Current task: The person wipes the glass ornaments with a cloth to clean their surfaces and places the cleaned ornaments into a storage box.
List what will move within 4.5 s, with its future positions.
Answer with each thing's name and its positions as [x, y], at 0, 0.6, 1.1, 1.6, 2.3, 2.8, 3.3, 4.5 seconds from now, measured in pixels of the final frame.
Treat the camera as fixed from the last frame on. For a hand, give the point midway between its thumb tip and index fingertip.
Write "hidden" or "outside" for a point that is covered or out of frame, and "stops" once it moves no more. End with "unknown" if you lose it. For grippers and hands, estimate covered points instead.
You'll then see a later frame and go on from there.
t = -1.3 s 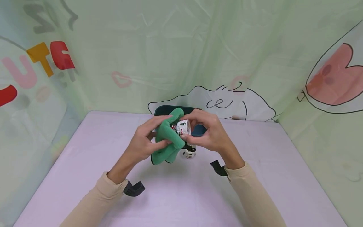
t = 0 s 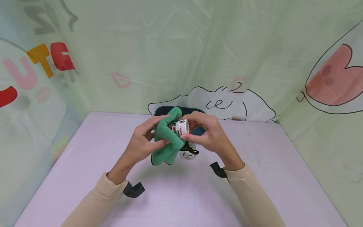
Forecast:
green cleaning cloth: [167, 139] [165, 139] [166, 139] [165, 139] [164, 137] [164, 139] [165, 140] [161, 143]

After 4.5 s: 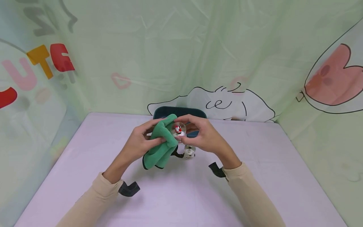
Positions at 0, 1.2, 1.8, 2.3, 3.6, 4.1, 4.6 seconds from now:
green cleaning cloth: [161, 143] [139, 149] [131, 151] [125, 153] [110, 156] [110, 156] [113, 155]
snow globe with red figure: [179, 131] [174, 120] [172, 118] [169, 117] [167, 117] stops
left hand: [175, 130] [154, 135] [144, 137] [139, 139] [123, 143] [123, 143] [125, 141]
right hand: [185, 130] [181, 118] [178, 115] [176, 114] [174, 115] [175, 117] [180, 116]

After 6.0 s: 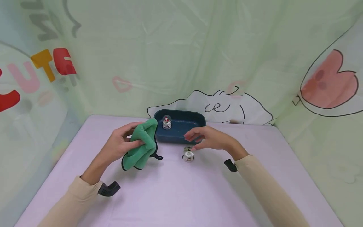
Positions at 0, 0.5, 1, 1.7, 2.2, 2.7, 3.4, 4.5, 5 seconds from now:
green cleaning cloth: [142, 145] [148, 143] [156, 143] [158, 143] [161, 141] [165, 140] [171, 139] [168, 135] [167, 135]
snow globe with green figure: [188, 154] [188, 154] [188, 154] [189, 156] [191, 147] [188, 138] [186, 130] [182, 124] [181, 125]
left hand: [154, 133] [161, 131] [169, 131] [172, 133] [174, 131] [179, 130] [184, 129] [179, 122] [179, 125]
right hand: [197, 144] [201, 152] [197, 154] [196, 157] [198, 148] [194, 139] [191, 131] [192, 127] [191, 128]

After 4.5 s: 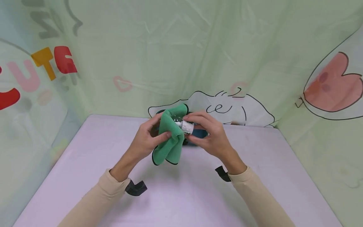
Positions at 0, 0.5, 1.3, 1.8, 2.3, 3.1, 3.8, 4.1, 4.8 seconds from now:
left hand: [180, 123] [181, 126] [182, 128] [180, 129] [180, 128] [178, 125] [181, 130] stops

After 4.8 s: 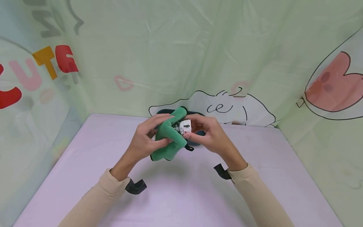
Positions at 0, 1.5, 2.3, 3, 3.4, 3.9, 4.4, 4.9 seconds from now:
left hand: [180, 130] [179, 124] [180, 128] [179, 127] [177, 124] [176, 123] [179, 127] [181, 126]

